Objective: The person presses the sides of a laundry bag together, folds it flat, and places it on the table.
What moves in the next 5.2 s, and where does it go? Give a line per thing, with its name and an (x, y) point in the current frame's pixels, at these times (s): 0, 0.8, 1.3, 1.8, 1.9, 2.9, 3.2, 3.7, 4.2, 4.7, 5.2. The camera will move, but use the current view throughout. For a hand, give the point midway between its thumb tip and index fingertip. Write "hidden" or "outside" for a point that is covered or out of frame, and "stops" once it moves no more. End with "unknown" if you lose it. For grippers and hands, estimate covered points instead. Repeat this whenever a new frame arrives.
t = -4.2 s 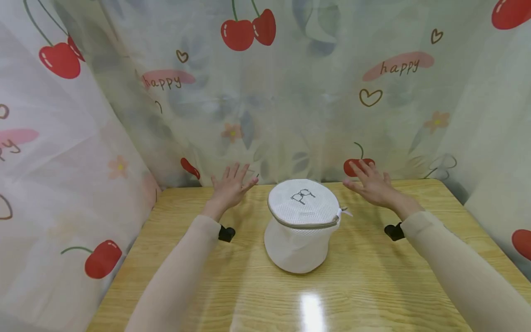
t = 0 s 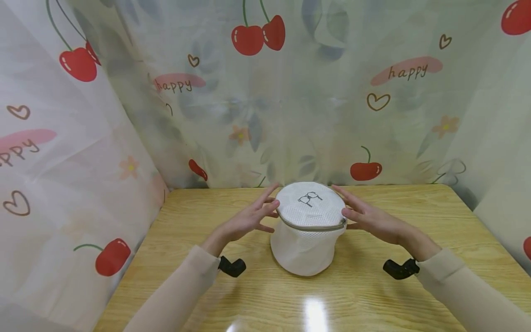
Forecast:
white mesh laundry bag: (308, 228) (307, 233) (305, 238) (305, 238) (304, 237) (304, 240) (302, 240) (299, 244) (300, 247) (301, 249) (304, 252)
left hand: (279, 192) (288, 207) (287, 213) (298, 198) (301, 201) (300, 205) (299, 206) (297, 212) (297, 219) stops
right hand: (335, 197) (322, 212) (319, 219) (321, 218) (324, 218) (318, 226) (311, 229) (306, 240) (306, 248) (309, 248) (312, 249)

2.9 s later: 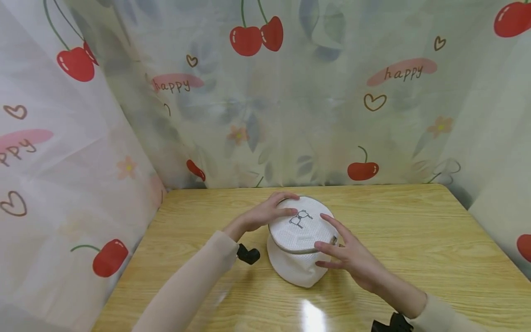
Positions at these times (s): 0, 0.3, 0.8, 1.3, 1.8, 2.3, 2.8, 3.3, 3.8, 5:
white mesh laundry bag: (302, 239) (300, 240) (297, 243) (298, 247) (299, 248) (302, 251) (302, 248) (302, 248) (302, 248) (303, 254)
left hand: (298, 204) (297, 205) (295, 212) (295, 218) (297, 217) (297, 220) (293, 214) (287, 202) (291, 212) (297, 239)
right hand: (316, 225) (309, 228) (304, 239) (304, 247) (308, 247) (310, 248) (324, 231) (321, 213) (310, 221) (304, 239)

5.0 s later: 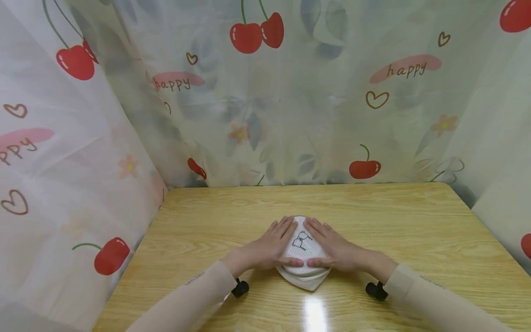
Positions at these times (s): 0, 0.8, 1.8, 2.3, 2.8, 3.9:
left hand: (298, 238) (299, 244) (298, 234) (312, 262) (317, 276) (317, 278)
right hand: (305, 238) (303, 244) (309, 215) (300, 210) (290, 222) (289, 231)

